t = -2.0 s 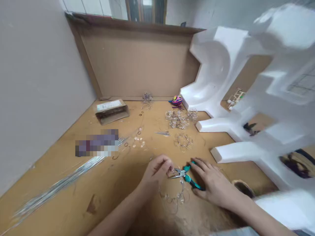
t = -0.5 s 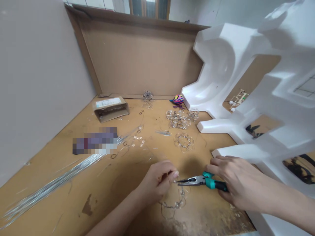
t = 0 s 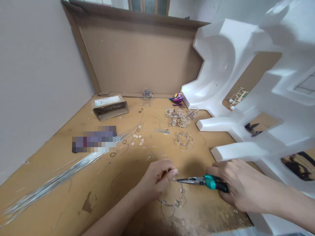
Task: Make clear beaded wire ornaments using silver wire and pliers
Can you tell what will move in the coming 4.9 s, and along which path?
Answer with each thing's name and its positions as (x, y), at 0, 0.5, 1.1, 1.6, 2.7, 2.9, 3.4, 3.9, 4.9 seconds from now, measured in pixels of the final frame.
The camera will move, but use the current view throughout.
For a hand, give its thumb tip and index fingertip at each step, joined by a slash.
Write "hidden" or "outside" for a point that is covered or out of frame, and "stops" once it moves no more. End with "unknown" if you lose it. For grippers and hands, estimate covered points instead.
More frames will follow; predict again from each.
teal-handled needle-nose pliers: (205, 181) (207, 172) (207, 170) (207, 177) (201, 169) (200, 169) (199, 168) (202, 169) (203, 167)
clear beaded wire ring ornament: (172, 194) (173, 172) (174, 167) (174, 172) (172, 172) (171, 172) (173, 174) (177, 174) (177, 173)
left hand: (176, 171)/(174, 181) (168, 156)/(171, 155) (168, 155)/(168, 161) (168, 157)/(168, 163) (167, 159)/(168, 169) (168, 161)/(169, 169) (168, 159)/(169, 169) (174, 167)/(172, 170) (175, 166)/(174, 169)
right hand: (225, 187)/(221, 186) (226, 182)/(222, 182) (223, 180)/(218, 178) (226, 190)/(220, 190) (212, 177)/(209, 171) (212, 176)/(209, 171) (209, 173)/(206, 165) (215, 177)/(209, 172) (212, 169)/(208, 160)

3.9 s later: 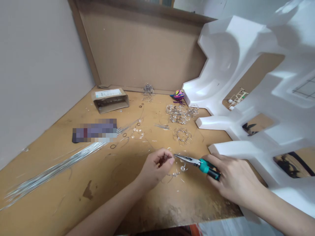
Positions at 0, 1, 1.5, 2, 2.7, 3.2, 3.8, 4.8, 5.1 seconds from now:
teal-handled needle-nose pliers: (200, 163) (201, 161) (201, 161) (202, 162) (202, 164) (202, 160) (199, 164) (190, 162) (190, 162)
clear beaded wire ring ornament: (176, 166) (176, 165) (177, 165) (177, 162) (176, 159) (172, 157) (171, 155) (174, 157) (174, 158)
left hand: (173, 159)/(171, 162) (175, 159)/(174, 162) (175, 160)/(174, 162) (175, 161)/(176, 162) (176, 162)/(177, 161) (174, 158)/(175, 157) (164, 148)/(164, 152) (173, 154)/(169, 143) (169, 151)/(171, 146)
right hand: (212, 170)/(206, 166) (209, 163)/(206, 155) (210, 163)/(208, 157) (213, 166)/(210, 158) (213, 169)/(210, 163) (213, 168)/(209, 158) (202, 169)/(202, 161) (178, 152)/(177, 161) (179, 153)/(173, 152)

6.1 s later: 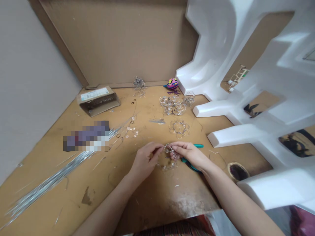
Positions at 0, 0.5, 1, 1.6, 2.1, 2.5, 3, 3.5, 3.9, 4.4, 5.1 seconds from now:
clear beaded wire ring ornament: (167, 157) (164, 158) (160, 157) (151, 164) stops
short silver wire piece: hidden hidden hidden hidden hidden hidden hidden hidden (162, 123) (164, 131) (166, 143)
left hand: (162, 149)/(166, 150) (156, 146)/(158, 147) (153, 145)/(153, 149) (146, 150)/(148, 153) (126, 128)/(127, 132) (157, 121)/(157, 117) (154, 122)/(154, 120) (156, 127)/(155, 130) (161, 132)/(161, 133) (164, 132)/(162, 134) (166, 144)/(164, 148)
right hand: (172, 147)/(167, 148) (175, 146)/(171, 141) (162, 173)/(162, 144) (160, 172)/(159, 149) (170, 149)/(169, 140) (177, 142)/(174, 136) (177, 141)/(174, 136) (174, 133)/(171, 131) (167, 132)/(166, 135) (166, 133)/(165, 135) (174, 147)/(173, 147)

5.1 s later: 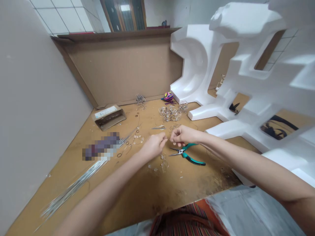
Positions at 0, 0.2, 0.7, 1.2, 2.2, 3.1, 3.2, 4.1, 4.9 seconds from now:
teal-handled needle-nose pliers: (183, 152) (183, 152) (183, 152) (183, 152) (183, 152) (183, 152) (183, 152) (194, 138) (194, 139)
short silver wire piece: (167, 140) (164, 146) (170, 143) (171, 145) (171, 150) (171, 144) (172, 145) (168, 144) (172, 149)
left hand: (167, 141)/(166, 144) (167, 140)/(166, 142) (168, 142)/(168, 142) (172, 147)/(170, 150) (167, 163)/(169, 169) (171, 142)/(169, 145) (171, 141)/(169, 145) (167, 142)/(164, 147) (172, 146)/(169, 151)
right hand: (173, 142)/(173, 143) (172, 142)/(173, 143) (172, 145)/(173, 147) (171, 141)/(173, 147) (173, 147)/(175, 151) (173, 142)/(173, 148) (177, 147)/(176, 148) (199, 144)/(195, 139) (201, 131)/(195, 130)

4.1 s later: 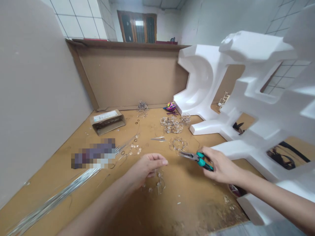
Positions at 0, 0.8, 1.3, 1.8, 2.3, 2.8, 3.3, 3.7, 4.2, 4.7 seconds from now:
teal-handled needle-nose pliers: (198, 158) (199, 161) (198, 162) (199, 165) (204, 171) (213, 170) (205, 164) (197, 171) (197, 172) (198, 173)
short silver wire piece: (169, 163) (174, 172) (174, 173) (174, 176) (177, 178) (180, 173) (171, 165) (172, 170) stops
left hand: (169, 162)/(165, 166) (175, 169)/(170, 173) (175, 169)/(169, 173) (175, 173)/(170, 176) (179, 176)/(175, 180) (174, 180)/(167, 189) (172, 167)/(162, 178) (174, 168)/(163, 176) (175, 170)/(165, 179) (176, 170)/(166, 182)
right hand: (202, 166)/(199, 159) (207, 154)/(200, 151) (207, 154)/(199, 151) (208, 155)/(199, 153) (222, 176)/(218, 177) (241, 177)/(236, 175) (214, 164)/(206, 154) (207, 162)/(197, 158) (207, 164)/(199, 159) (211, 174)/(203, 169)

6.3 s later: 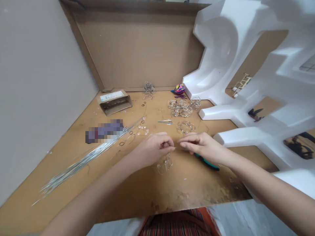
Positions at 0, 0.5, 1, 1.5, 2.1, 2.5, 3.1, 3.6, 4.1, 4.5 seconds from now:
clear beaded wire ring ornament: (163, 164) (163, 164) (163, 160) (165, 162) (165, 163) (164, 161) (166, 159) stops
short silver wire piece: (176, 146) (170, 146) (167, 143) (166, 150) (168, 149) (168, 151) (169, 147) stops
left hand: (173, 149)/(172, 152) (169, 146)/(168, 150) (159, 151)/(162, 149) (159, 156)/(163, 153) (162, 157)/(164, 155) (160, 156)/(164, 154) (163, 157)/(166, 154) (163, 155)/(165, 152) (164, 153)/(166, 150) (163, 155)/(165, 153)
right hand: (182, 144)/(179, 147) (171, 147)/(171, 150) (170, 145)/(170, 148) (170, 150)/(168, 153) (171, 150)/(169, 153) (173, 151)/(171, 154) (171, 149)/(171, 153) stops

